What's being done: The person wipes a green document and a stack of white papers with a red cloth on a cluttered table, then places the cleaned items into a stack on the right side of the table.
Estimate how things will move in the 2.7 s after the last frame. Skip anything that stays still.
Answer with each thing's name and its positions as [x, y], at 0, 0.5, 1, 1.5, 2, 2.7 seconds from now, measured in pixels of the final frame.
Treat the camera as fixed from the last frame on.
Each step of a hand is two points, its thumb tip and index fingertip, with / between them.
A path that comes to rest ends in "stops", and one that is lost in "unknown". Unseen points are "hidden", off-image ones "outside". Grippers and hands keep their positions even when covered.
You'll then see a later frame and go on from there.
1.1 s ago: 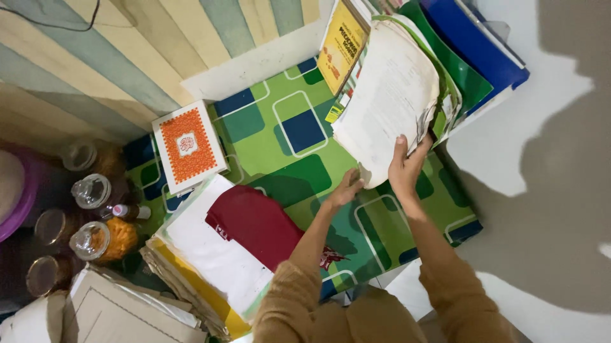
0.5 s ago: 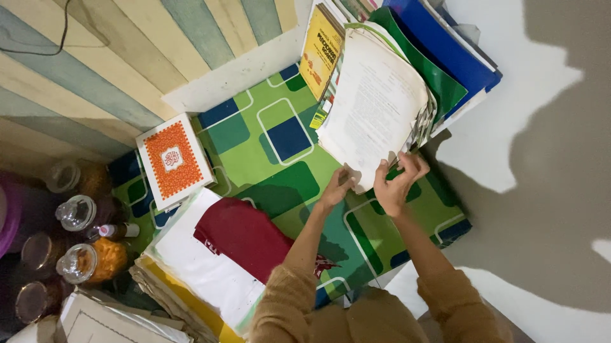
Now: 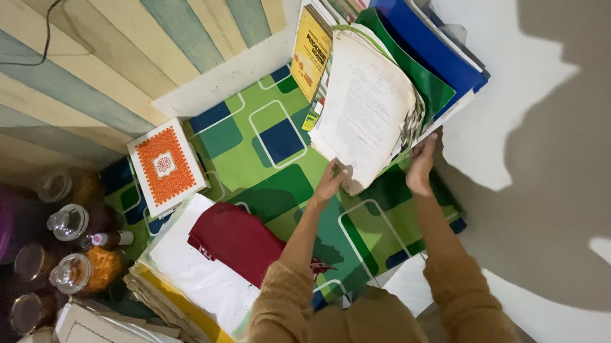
left hand: [349, 171]/[335, 157] [354, 167]/[336, 148] [361, 157]/[340, 142] [361, 153]/[340, 140] [363, 152]/[341, 137] [357, 150]/[339, 137]
right hand: [438, 134]/[420, 148] [420, 128]/[414, 121] [420, 127]/[413, 123] [414, 130]/[406, 129] [413, 134]/[412, 124] [415, 129]/[402, 122]

